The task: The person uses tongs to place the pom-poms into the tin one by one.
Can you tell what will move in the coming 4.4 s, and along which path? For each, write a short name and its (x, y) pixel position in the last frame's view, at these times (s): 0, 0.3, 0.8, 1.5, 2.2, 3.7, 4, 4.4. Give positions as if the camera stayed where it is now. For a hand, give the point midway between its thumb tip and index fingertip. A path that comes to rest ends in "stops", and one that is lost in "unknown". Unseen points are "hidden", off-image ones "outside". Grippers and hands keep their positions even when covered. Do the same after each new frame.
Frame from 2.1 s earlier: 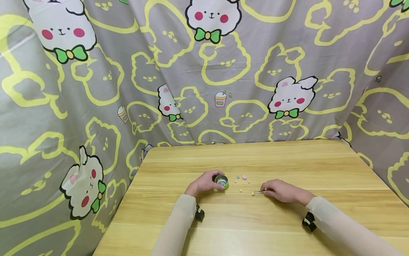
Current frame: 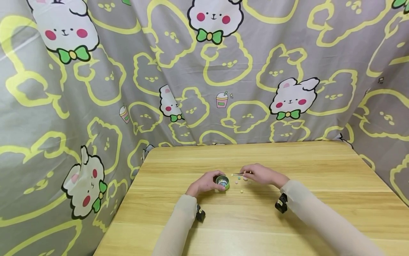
metal tweezers: (241, 174) (238, 173) (234, 176) (232, 177) (231, 176) (249, 184) (250, 186) (251, 187)
yellow pom-pom: (232, 175) (229, 175) (226, 178) (225, 180) hidden hidden hidden hidden
right hand: (242, 177) (239, 176) (236, 178) (235, 179) (233, 179) (249, 187) stops

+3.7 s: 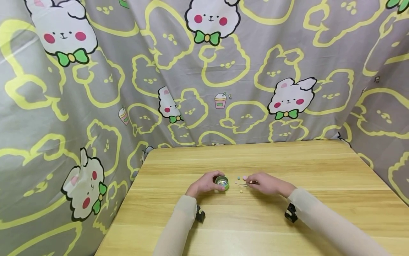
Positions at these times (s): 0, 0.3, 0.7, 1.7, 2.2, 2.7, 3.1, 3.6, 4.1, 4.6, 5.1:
metal tweezers: (248, 184) (249, 185) (250, 187) (250, 188) (250, 189) (250, 189) (251, 188) (252, 186) (252, 183) (250, 178) (242, 175)
yellow pom-pom: (241, 191) (241, 191) (241, 191) (241, 191) (241, 191) (242, 192) (242, 191) (243, 189) (244, 185) (241, 180) (235, 177)

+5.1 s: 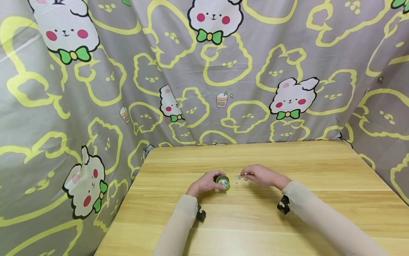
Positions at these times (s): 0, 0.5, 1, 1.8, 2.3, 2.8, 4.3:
metal tweezers: (243, 175) (235, 177) (232, 178) (239, 176) (249, 177) (257, 177) (260, 180)
yellow pom-pom: (236, 177) (226, 180) (224, 182) hidden hidden hidden hidden
right hand: (243, 178) (235, 179) (232, 181) (240, 179) (252, 179) (258, 180) (260, 183)

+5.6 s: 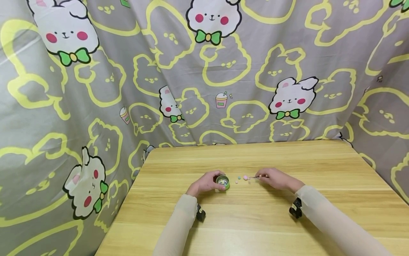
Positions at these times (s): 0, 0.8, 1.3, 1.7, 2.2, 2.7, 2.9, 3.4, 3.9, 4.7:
metal tweezers: (258, 177) (250, 172) (243, 171) (238, 173) (234, 175) (231, 176) (230, 177) (230, 176) (237, 174) (253, 173)
small pink pom-pom: (249, 179) (241, 175) (235, 173) (229, 174) (225, 177) (223, 179) (223, 180) hidden hidden hidden
right hand: (259, 179) (250, 174) (244, 174) (238, 175) (233, 177) (231, 179) (230, 180) (231, 179) (238, 176) (255, 175)

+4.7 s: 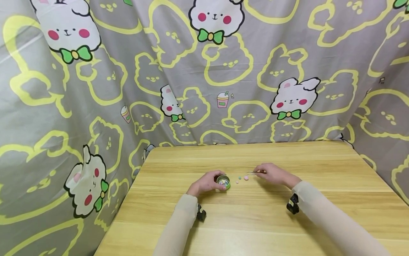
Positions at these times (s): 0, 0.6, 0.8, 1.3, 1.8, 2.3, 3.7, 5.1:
metal tweezers: (254, 173) (255, 174) (254, 175) (254, 175) (254, 175) (254, 175) (248, 173) (233, 177)
large pink pom-pom: (246, 178) (246, 178) (246, 178) (246, 178) (246, 178) (246, 177) (240, 175) (225, 181)
right hand: (256, 175) (256, 176) (256, 177) (255, 177) (255, 177) (255, 177) (248, 175) (234, 179)

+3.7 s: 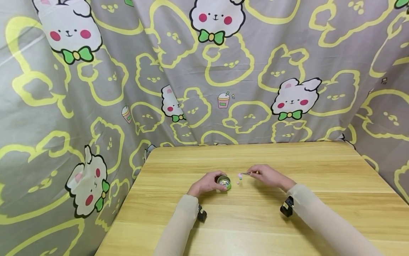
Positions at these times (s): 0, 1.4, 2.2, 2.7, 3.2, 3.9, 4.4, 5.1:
metal tweezers: (249, 174) (233, 178) (234, 178) (236, 179) (238, 177) (245, 175) (248, 175) (249, 176)
large pink pom-pom: (240, 176) (226, 181) stops
right hand: (249, 175) (234, 180) (235, 181) (237, 182) (239, 180) (246, 177) (249, 177) (249, 178)

